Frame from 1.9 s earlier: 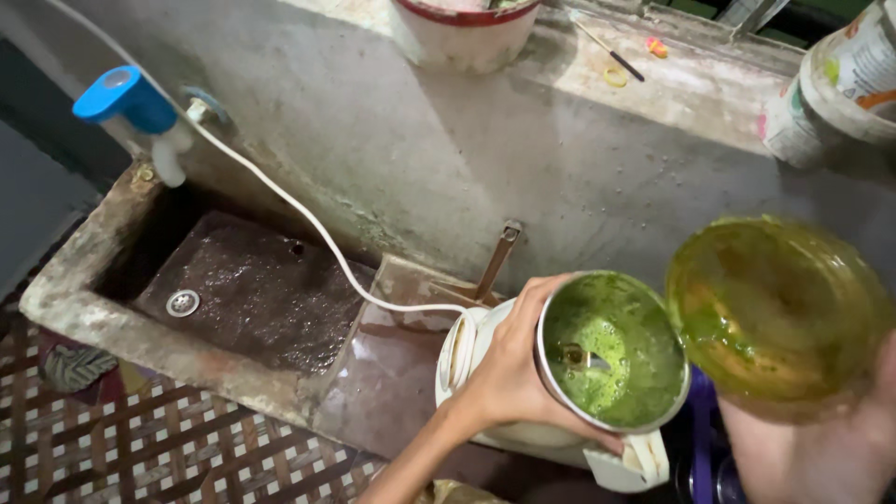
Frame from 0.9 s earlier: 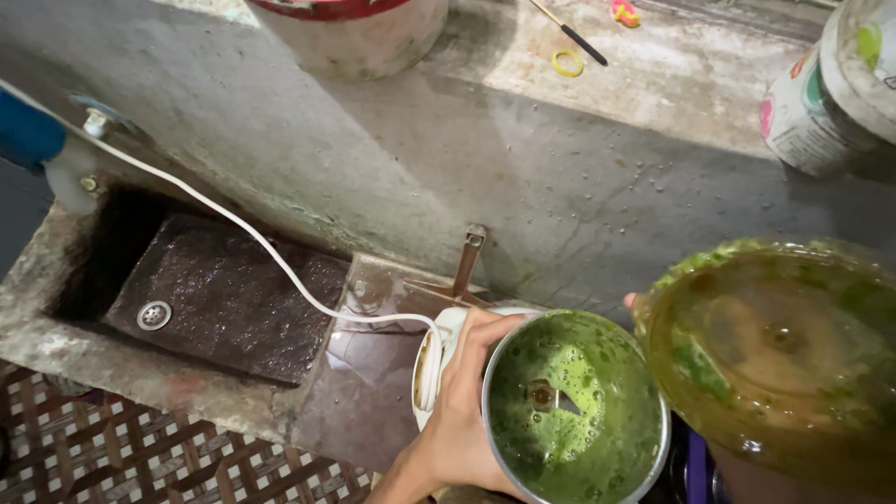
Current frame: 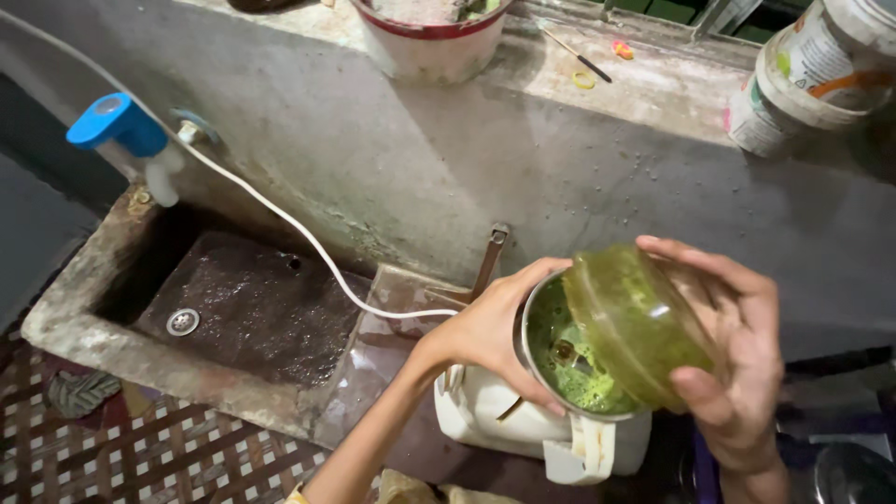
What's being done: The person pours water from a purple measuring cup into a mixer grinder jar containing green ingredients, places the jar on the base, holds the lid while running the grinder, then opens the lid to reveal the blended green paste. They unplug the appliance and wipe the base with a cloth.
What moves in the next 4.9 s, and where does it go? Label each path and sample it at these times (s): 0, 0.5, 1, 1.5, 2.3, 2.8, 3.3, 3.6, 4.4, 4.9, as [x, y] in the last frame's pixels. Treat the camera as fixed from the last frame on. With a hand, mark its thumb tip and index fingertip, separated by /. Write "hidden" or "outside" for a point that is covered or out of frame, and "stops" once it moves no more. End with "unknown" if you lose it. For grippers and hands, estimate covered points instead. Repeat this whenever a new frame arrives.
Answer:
green-stained clear dome jar lid: [641, 329] [612, 345] [602, 349] [620, 344] [614, 348] [609, 350] stops
left hand: [555, 410]/[587, 272] [539, 419]/[571, 256] [618, 410]/[614, 345] [622, 432]/[620, 328] [616, 432]/[623, 340] stops
right hand: [663, 367]/[697, 249] [580, 390]/[623, 293] [701, 340]/[706, 286] [649, 385]/[651, 359] [696, 321]/[687, 303] [639, 301]/[599, 266] stops

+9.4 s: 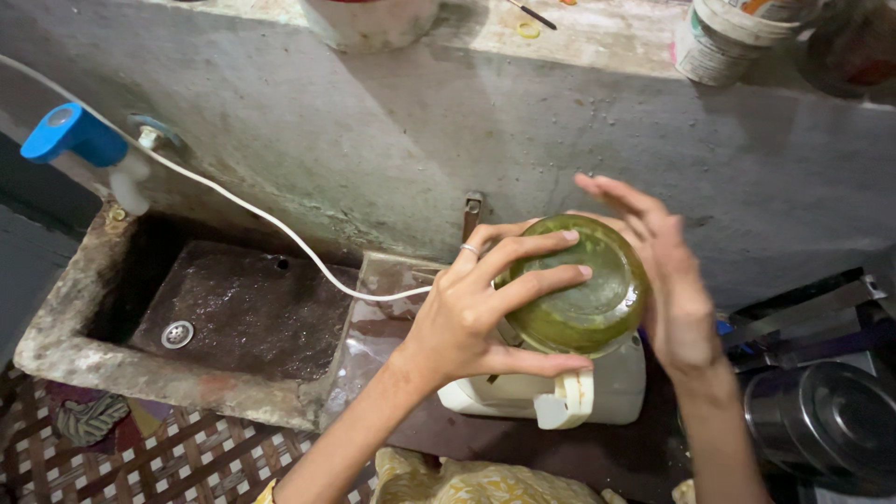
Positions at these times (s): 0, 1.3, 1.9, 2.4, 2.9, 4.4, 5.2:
right hand: [657, 227]/[602, 203] [619, 327]/[629, 319] [634, 319]/[626, 316] [636, 320]/[627, 317] [638, 324]/[627, 325] [576, 310]/[602, 228] [581, 311]/[596, 239]

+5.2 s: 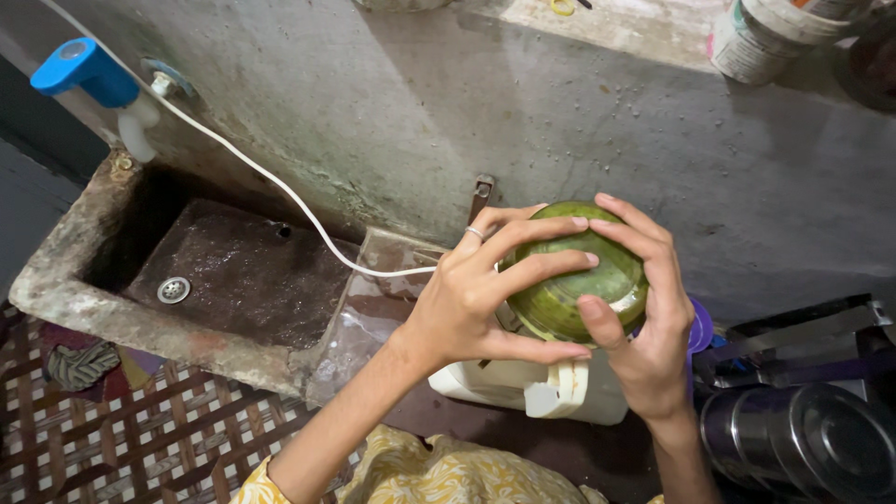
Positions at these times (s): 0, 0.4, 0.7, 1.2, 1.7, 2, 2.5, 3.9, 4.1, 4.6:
green-stained clear dome jar lid: [574, 272] [575, 271] [578, 269] [570, 271] [626, 238] [684, 232] [699, 242] [584, 274] stops
left hand: [581, 352]/[585, 261] [585, 349]/[585, 258] [580, 348]/[583, 261] [535, 364]/[545, 214] [539, 360]/[549, 221] [539, 358]/[546, 236] [540, 355]/[545, 239] [597, 268]/[566, 195] [595, 260]/[578, 203] [592, 260]/[582, 211]
right hand: [579, 295]/[603, 224] [582, 295]/[604, 225] [561, 312]/[607, 222] [543, 327]/[584, 229] [676, 274]/[647, 203] [810, 237]/[713, 199] [838, 256]/[737, 210] [654, 298]/[647, 276] [641, 334]/[638, 311] [634, 334]/[622, 303]

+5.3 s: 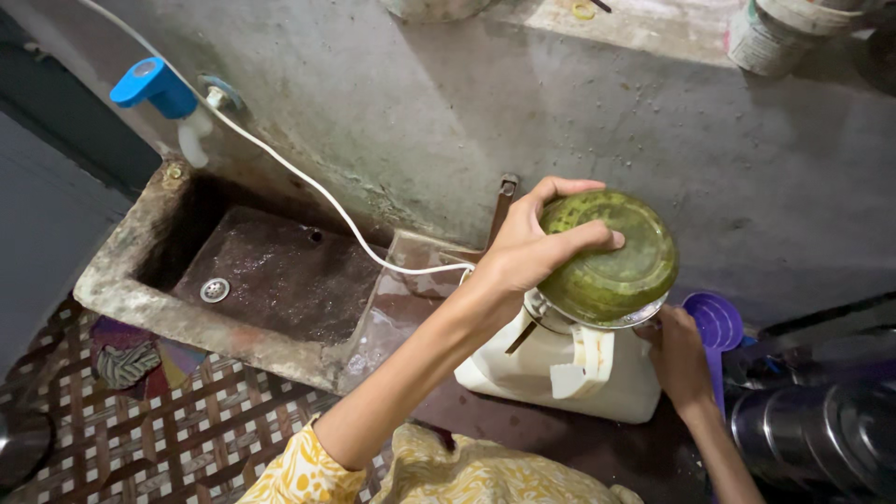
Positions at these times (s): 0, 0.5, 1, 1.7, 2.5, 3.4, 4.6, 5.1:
right hand: [650, 333]/[645, 315] [647, 312]/[651, 290] [601, 248]/[599, 201] [621, 251]/[596, 212] stops

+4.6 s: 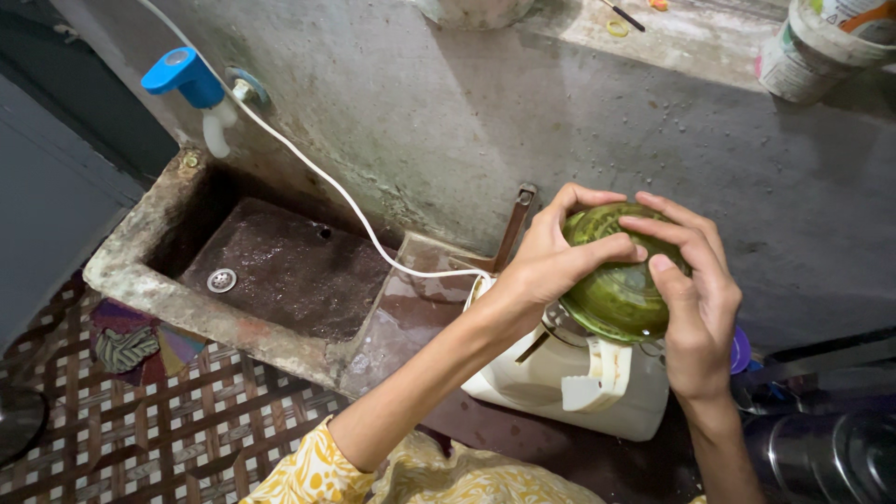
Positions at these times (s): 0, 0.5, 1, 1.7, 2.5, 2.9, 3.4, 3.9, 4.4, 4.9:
right hand: [658, 264]/[629, 224] [658, 261]/[630, 223] [659, 260]/[631, 224] [660, 262]/[630, 223] [665, 266]/[634, 224] [665, 265]/[634, 225] [666, 266]/[633, 227] [676, 266]/[650, 221] [671, 326]/[659, 323] [650, 344]/[653, 334]

